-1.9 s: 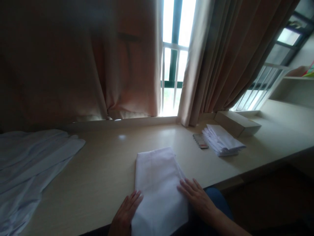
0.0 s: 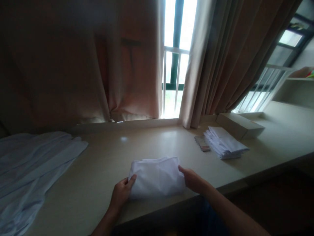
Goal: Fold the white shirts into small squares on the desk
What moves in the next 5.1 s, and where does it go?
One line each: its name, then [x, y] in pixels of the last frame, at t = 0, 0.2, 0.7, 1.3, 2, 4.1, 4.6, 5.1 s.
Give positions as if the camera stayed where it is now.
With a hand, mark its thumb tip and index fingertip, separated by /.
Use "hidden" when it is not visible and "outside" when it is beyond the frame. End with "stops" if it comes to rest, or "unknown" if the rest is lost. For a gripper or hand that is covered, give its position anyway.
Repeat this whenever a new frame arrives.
folded white shirt: [156, 178] [155, 177] [153, 171] [159, 188] [159, 188] [151, 190] [150, 187] [150, 165]
left hand: [137, 176]/[136, 184] [134, 176]/[136, 180] [131, 171]/[133, 169] [129, 205]/[135, 200] [138, 212]/[135, 209] unknown
right hand: [179, 169]/[175, 173] [177, 186]/[174, 176] [175, 166]/[173, 164] [191, 183]/[185, 178] [179, 194]/[185, 201] [184, 206]/[178, 195] [164, 157]/[168, 157] [163, 136]/[163, 135]

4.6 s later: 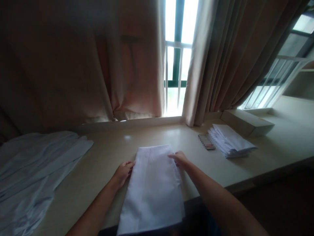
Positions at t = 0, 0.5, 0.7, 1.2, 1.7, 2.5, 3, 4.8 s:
folded white shirt: [153, 186] [153, 164] [153, 125] [157, 170] [159, 189] [157, 189] [157, 191] [155, 170]
left hand: [138, 162]/[136, 164] [143, 134]/[142, 134] [139, 116]/[136, 114] [132, 203]/[142, 194] [138, 230]/[138, 209] [129, 210]/[143, 194] [134, 222]/[143, 205] unknown
right hand: [167, 155]/[171, 155] [165, 135]/[165, 133] [169, 114]/[168, 111] [185, 184]/[180, 183] [193, 192]/[185, 188] [183, 208]/[175, 187] [187, 208]/[176, 204] [171, 159]/[171, 162]

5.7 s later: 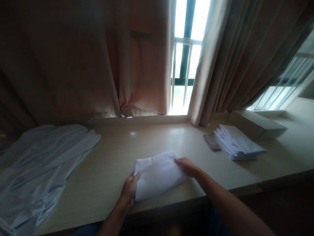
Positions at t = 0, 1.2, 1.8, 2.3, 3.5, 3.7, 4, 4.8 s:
folded white shirt: [158, 174] [162, 174] [161, 174] [160, 175] [160, 176] [160, 169] [161, 161] [162, 164]
left hand: [142, 174]/[144, 176] [146, 172]/[143, 178] [144, 173]/[143, 180] [143, 176]/[145, 182] [154, 171]/[147, 160] [155, 165]/[149, 155] [157, 157]/[150, 149] [159, 160]/[153, 150]
right hand: [174, 160]/[175, 166] [179, 163]/[181, 164] [182, 164]/[183, 162] [182, 163]/[182, 163] [164, 167]/[169, 156] [164, 162]/[170, 152] [164, 154]/[170, 146] unknown

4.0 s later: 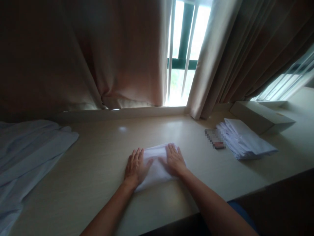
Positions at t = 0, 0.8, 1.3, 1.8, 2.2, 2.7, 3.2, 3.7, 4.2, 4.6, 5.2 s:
folded white shirt: [156, 166] [158, 169] [159, 182] [163, 179] [162, 178] [162, 177] [163, 176] [161, 174] stops
left hand: [152, 160]/[143, 150] [154, 165]/[146, 152] [156, 171]/[151, 158] [157, 172]/[156, 160] [157, 170]/[157, 159] [157, 168]/[157, 157] stops

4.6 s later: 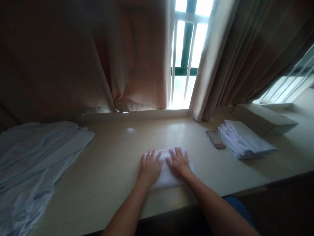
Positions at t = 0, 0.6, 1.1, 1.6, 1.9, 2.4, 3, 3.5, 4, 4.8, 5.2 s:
folded white shirt: [165, 168] [165, 168] [166, 171] [166, 171] [165, 172] [166, 174] [163, 174] stops

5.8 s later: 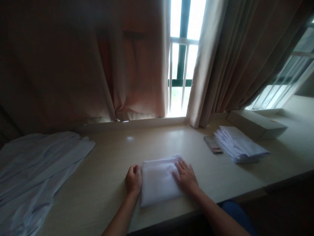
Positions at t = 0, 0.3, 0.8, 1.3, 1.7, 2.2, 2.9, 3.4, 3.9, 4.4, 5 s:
left hand: [139, 166]/[139, 166] [145, 167]/[142, 165] [144, 167]/[142, 165] [143, 168]/[140, 165] [146, 182]/[147, 172] [147, 181]/[148, 172] [145, 180]/[142, 172] [143, 180]/[142, 173] [146, 183]/[147, 170] [145, 180]/[147, 169] [149, 162]/[149, 161]
right hand: [174, 172]/[175, 163] [174, 172]/[175, 163] [164, 181]/[166, 168] [164, 182]/[167, 169] unknown

